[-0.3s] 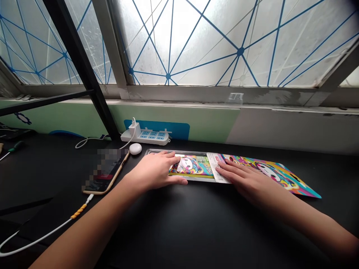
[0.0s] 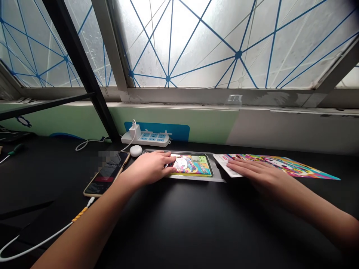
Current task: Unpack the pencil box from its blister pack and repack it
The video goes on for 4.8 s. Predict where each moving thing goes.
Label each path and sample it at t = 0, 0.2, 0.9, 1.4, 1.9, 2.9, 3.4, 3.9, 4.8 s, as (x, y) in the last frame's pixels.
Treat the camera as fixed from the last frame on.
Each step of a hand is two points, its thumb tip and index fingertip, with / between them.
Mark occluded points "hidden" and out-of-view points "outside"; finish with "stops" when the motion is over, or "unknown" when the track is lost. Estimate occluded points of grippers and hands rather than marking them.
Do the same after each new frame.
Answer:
colorful printed backing card: (270, 166) (260, 170) (212, 206) (212, 200) (212, 198) (209, 198) stops
clear plastic blister tray: (182, 166) (182, 162) (202, 166) (207, 166) (211, 168) (208, 169) (203, 168) stops
green cartoon pencil box: (182, 164) (184, 161) (199, 165) (202, 166) (204, 166) (201, 167) stops
left hand: (177, 169)/(177, 161) (181, 166)/(182, 157) (188, 168)/(189, 159) (189, 178)/(192, 160) (193, 174)/(194, 159) (191, 173)/(192, 160) (192, 173)/(192, 159) (192, 171)/(191, 157) (185, 169)/(181, 145)
right hand: (250, 172)/(228, 164) (251, 187)/(230, 173) (175, 240)/(166, 208) (184, 222)/(171, 206) (180, 213)/(173, 206) (205, 177)/(201, 177) (210, 173)/(209, 160) (209, 175)/(210, 160) (210, 174)/(214, 157)

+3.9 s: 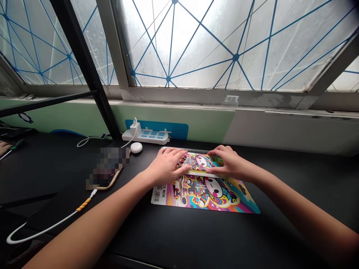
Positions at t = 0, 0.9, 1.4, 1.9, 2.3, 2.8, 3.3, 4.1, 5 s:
green cartoon pencil box: (197, 162) (198, 162) (196, 158) (207, 209) (203, 208) (208, 207) (211, 212) (204, 204) (201, 200)
left hand: (190, 166)/(189, 154) (183, 165)/(180, 143) (181, 161)/(181, 141) (168, 211)/(182, 211) (172, 222)/(168, 183) (169, 222)/(164, 177) (173, 225)/(162, 181) (168, 203)/(165, 201) (170, 213)/(164, 177)
right hand: (205, 170)/(207, 158) (207, 170)/(211, 154) (211, 163)/(211, 155) (258, 237)/(248, 216) (239, 227)/(232, 210) (249, 215)/(241, 187) (251, 192)/(248, 196) (239, 199)/(244, 206) (204, 191)/(198, 183)

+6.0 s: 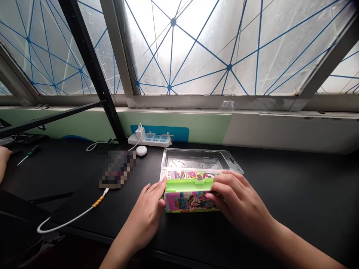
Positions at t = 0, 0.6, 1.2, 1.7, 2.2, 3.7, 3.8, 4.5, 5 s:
colorful printed backing card: (202, 175) (202, 175) (202, 175) (202, 175) (202, 175) (204, 193) (210, 200) (244, 180) (250, 180)
clear plastic blister tray: (200, 160) (200, 160) (200, 160) (200, 160) (200, 160) (181, 155) (181, 155) (178, 168) (181, 169)
green cartoon pencil box: (201, 194) (205, 196) (205, 197) (205, 148) (200, 157) (180, 156) (180, 156) (176, 172) (177, 173)
left hand: (168, 201)/(173, 180) (175, 206)/(167, 178) (175, 206)/(160, 171) (186, 155)/(176, 137) (180, 161)/(175, 148) (181, 161)/(178, 152) (181, 160)/(178, 152) (184, 171)/(180, 166) (185, 173)/(184, 167)
right hand: (209, 193)/(210, 192) (258, 258)/(238, 191) (243, 213)/(238, 187) (235, 160)/(233, 147) (225, 166)/(224, 156) (211, 185)/(212, 183) (210, 185)/(218, 188) (236, 167)/(242, 172) (230, 171)/(235, 173)

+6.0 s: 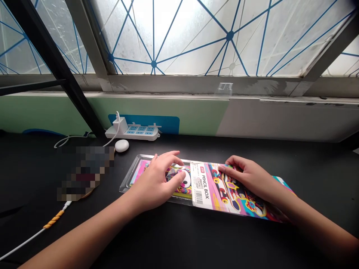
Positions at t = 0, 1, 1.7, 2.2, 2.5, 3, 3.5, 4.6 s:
colorful printed backing card: (247, 191) (241, 187) (205, 182) (203, 183) (204, 177) (183, 189) (192, 194) (198, 148)
clear plastic blister tray: (171, 182) (175, 185) hidden hidden hidden (184, 172) (190, 177) (197, 161)
green cartoon pencil box: (171, 179) (171, 178) hidden hidden hidden (184, 171) (189, 175) (197, 160)
left hand: (185, 173)/(184, 170) (151, 144)/(164, 150) (153, 161)/(160, 147) (157, 155)/(157, 146) (154, 143)/(160, 147) (169, 162)/(169, 151) (171, 190)/(175, 160) (168, 161)/(161, 140)
right hand: (219, 166)/(226, 173) (206, 171)/(208, 165) (180, 167)/(182, 153) (209, 166)/(212, 167) (216, 166)/(225, 160) (210, 185)/(206, 187) (206, 186)/(202, 169) (223, 169)/(229, 155)

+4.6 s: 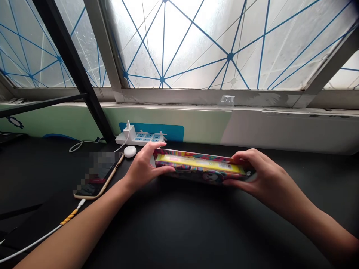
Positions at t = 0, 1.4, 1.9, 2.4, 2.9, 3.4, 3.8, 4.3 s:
colorful printed backing card: (202, 155) (207, 174) (222, 183) (219, 180) (251, 187) (264, 194) (266, 194) (263, 174)
clear plastic blister tray: (201, 168) hidden hidden hidden (171, 178) (171, 179) (170, 182) (163, 173)
green cartoon pencil box: (201, 167) hidden hidden hidden (180, 174) (179, 173) (179, 174) (173, 166)
left hand: (174, 167)/(168, 148) (164, 161)/(165, 154) (170, 164)/(172, 158) (168, 162)/(169, 156) (162, 161)/(164, 157) (146, 157)/(149, 155) (182, 179)/(183, 165) (172, 170)/(172, 157)
right hand: (226, 177)/(231, 163) (209, 196)/(199, 174) (185, 194)/(175, 174) (178, 191)/(167, 170) (211, 195)/(199, 174) (235, 195)/(218, 180) (230, 194)/(213, 180) (267, 188)/(248, 168)

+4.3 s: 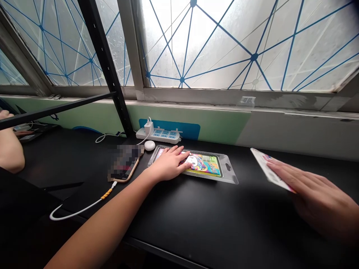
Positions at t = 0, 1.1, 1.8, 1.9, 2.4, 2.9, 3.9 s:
colorful printed backing card: (283, 176) (221, 197) (217, 196) stops
clear plastic blister tray: (194, 164) (209, 163) (206, 158) (206, 158) (207, 158) (210, 163) (210, 163)
green cartoon pencil box: (192, 162) (209, 163) (207, 162) (207, 161) (209, 161) (208, 160) (214, 200)
left hand: (192, 165)/(190, 154) (210, 166)/(205, 153) (199, 155)/(200, 149) (197, 160)/(196, 152) (198, 163)/(194, 150) (193, 158)/(191, 144) (179, 209)/(177, 172)
right hand: (287, 189)/(270, 168) (179, 202)/(172, 190) (215, 162)/(215, 159) (218, 161)/(219, 155) (220, 168)/(220, 156) (220, 164)/(226, 155) (245, 227)/(242, 194)

